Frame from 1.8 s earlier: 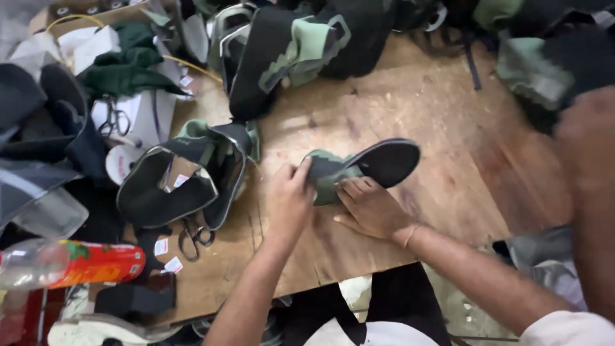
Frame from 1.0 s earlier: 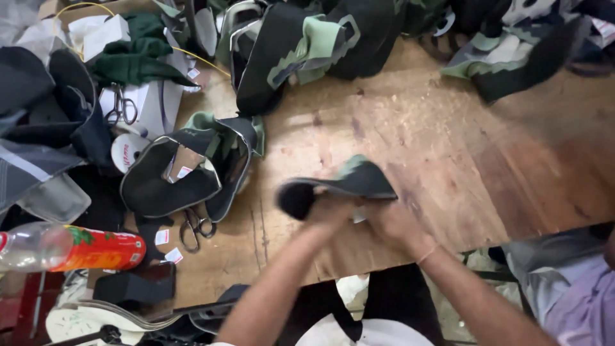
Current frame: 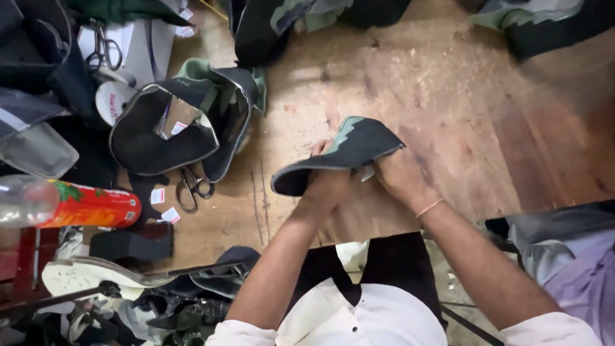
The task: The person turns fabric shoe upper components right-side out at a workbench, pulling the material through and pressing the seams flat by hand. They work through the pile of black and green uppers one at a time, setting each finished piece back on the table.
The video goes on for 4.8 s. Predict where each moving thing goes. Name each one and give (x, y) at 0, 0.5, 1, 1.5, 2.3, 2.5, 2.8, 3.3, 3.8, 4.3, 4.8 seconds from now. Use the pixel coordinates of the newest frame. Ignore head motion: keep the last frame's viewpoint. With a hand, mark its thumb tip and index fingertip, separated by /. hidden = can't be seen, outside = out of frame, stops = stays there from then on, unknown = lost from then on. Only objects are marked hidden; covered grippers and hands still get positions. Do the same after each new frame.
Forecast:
black and green shoe upper: (344, 152) (341, 157) (343, 158) (331, 158) (325, 161) (320, 160) (325, 167) (318, 157) (323, 161) (320, 153) (319, 149)
left hand: (359, 171)/(361, 148) (347, 164)/(350, 148) (349, 150)/(345, 137) (339, 159)/(342, 141) (329, 156)/(331, 140) (324, 158)/(327, 145) (322, 173)/(326, 159) (324, 184)/(321, 176) (322, 175)/(317, 162) (323, 182)/(318, 171) (316, 183)/(321, 164)
right hand: (374, 162)/(362, 145) (370, 160)/(365, 155) (369, 163)/(361, 144) (356, 199)/(356, 173) (356, 178)/(350, 167) (359, 184)/(361, 183) (339, 195)/(341, 172) (345, 193)/(334, 174) (347, 183)/(339, 167) (333, 177)/(333, 163) (329, 172)/(330, 160)

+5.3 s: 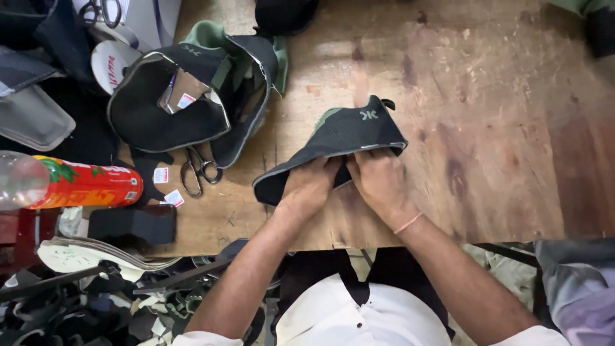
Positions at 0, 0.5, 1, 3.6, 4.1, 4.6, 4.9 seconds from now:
black and green shoe upper: (284, 8) (284, 8) (284, 8) (284, 8) outside (399, 75) (415, 161)
right hand: (350, 160)/(357, 151) (350, 188)/(352, 161) (354, 194)/(359, 152) (365, 253)/(357, 222) outside (415, 139)/(419, 128) (412, 230)/(416, 222)

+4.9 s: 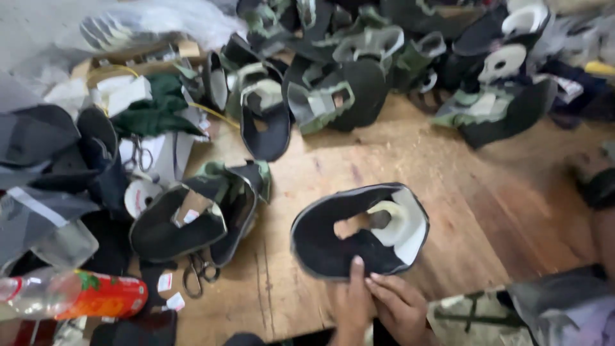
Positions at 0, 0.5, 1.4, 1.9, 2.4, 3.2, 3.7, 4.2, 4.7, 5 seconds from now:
black and green shoe upper: (359, 231) (361, 238) (360, 223) (360, 223) (369, 219) (351, 241) (333, 243) (334, 244) (342, 244) (349, 237)
left hand: (360, 261)/(361, 258) (340, 268)/(336, 244) (346, 261)/(343, 237) (344, 263)/(346, 236) (346, 254)/(350, 229) (330, 273)/(325, 247) (326, 271)/(323, 252) (324, 271)/(321, 244) (326, 275)/(322, 246) (330, 274)/(331, 242)
right hand: (378, 289)/(377, 280) (403, 244)/(408, 225) (363, 236)/(371, 224) (358, 224)/(365, 215) (367, 233)/(374, 225) (343, 265)/(349, 242) (342, 262)/(340, 251) (349, 276)/(340, 258) (346, 276)/(344, 250) (342, 270)/(343, 245)

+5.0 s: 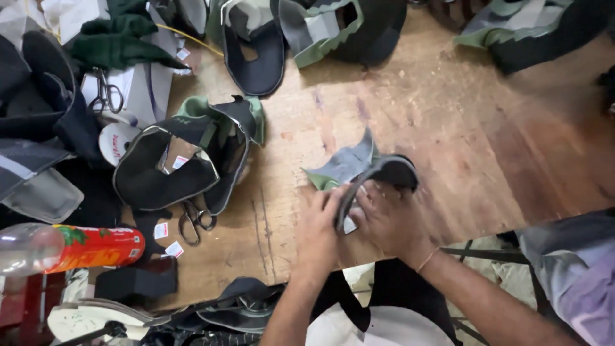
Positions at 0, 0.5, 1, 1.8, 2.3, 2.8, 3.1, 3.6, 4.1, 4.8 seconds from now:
black and green shoe upper: (361, 177) (359, 168) (342, 144) (336, 146) (337, 140) (345, 156) (341, 153) (338, 153) (341, 163) (350, 155)
left hand: (339, 217)/(342, 183) (396, 198)/(391, 197) (358, 155)/(357, 151) (337, 164)/(341, 161) (339, 162)/(341, 160) (356, 188)/(357, 180) (366, 173)/(364, 174) (358, 199)/(350, 182) (355, 176)/(351, 180) (365, 170)/(363, 168)
right hand: (352, 213)/(354, 186) (363, 215)/(364, 199) (358, 208)/(360, 179) (355, 203)/(358, 174) (353, 202)/(356, 174) (357, 209)/(366, 192) (355, 210)/(364, 188) (354, 210)/(363, 187) (352, 208)/(363, 193) (359, 228)/(365, 201)

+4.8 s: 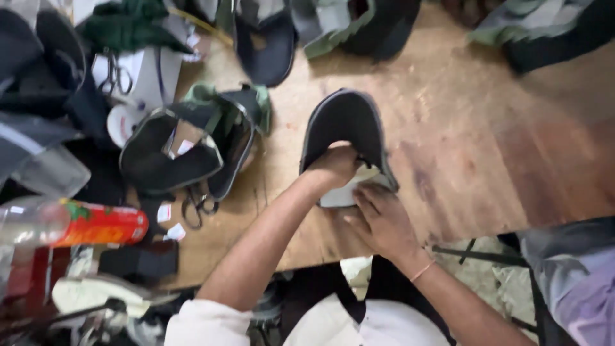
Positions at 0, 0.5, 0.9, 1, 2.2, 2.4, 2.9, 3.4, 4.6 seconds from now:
black and green shoe upper: (346, 146) (349, 179) (349, 165) (357, 162) (363, 200) (354, 192) (361, 219) (360, 184) (365, 160)
left hand: (360, 162)/(360, 159) (357, 177)/(363, 184) (347, 187)/(355, 175) (347, 194)/(349, 187) (352, 200)/(358, 181) (354, 208)/(359, 184) (356, 215)/(358, 183) (355, 213)/(355, 179) (364, 186)/(347, 170)
right hand: (348, 218)/(356, 192) (346, 219)/(354, 196) (367, 203)/(366, 190) (374, 181)/(369, 175) (403, 205)/(409, 197) (394, 233)/(399, 209) (358, 240)/(357, 217) (352, 223)/(364, 202) (373, 177)/(369, 168)

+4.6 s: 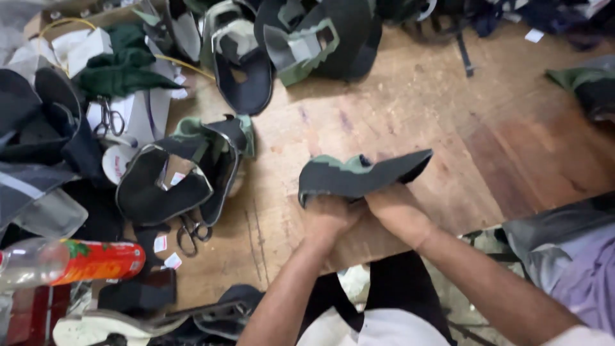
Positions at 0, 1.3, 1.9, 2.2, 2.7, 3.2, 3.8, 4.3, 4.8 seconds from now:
black and green shoe upper: (359, 177) (357, 164) (353, 185) (350, 179) (369, 155) (368, 163) (371, 163) (366, 183) (366, 172)
left hand: (360, 201)/(344, 187) (340, 170)/(336, 171) (340, 183)/(346, 179) (340, 188)/(344, 183) (345, 214)/(348, 196) (340, 211)/(347, 186) (360, 217)/(360, 189) (359, 221)/(352, 197) (322, 190)/(318, 166)
right hand: (368, 192)/(364, 185) (354, 203)/(348, 183) (354, 216)/(347, 202) (365, 192)/(364, 193) (377, 167)/(366, 161) (367, 167)/(360, 162) (372, 180)/(354, 171) (350, 191)/(347, 183) (339, 220)/(337, 184)

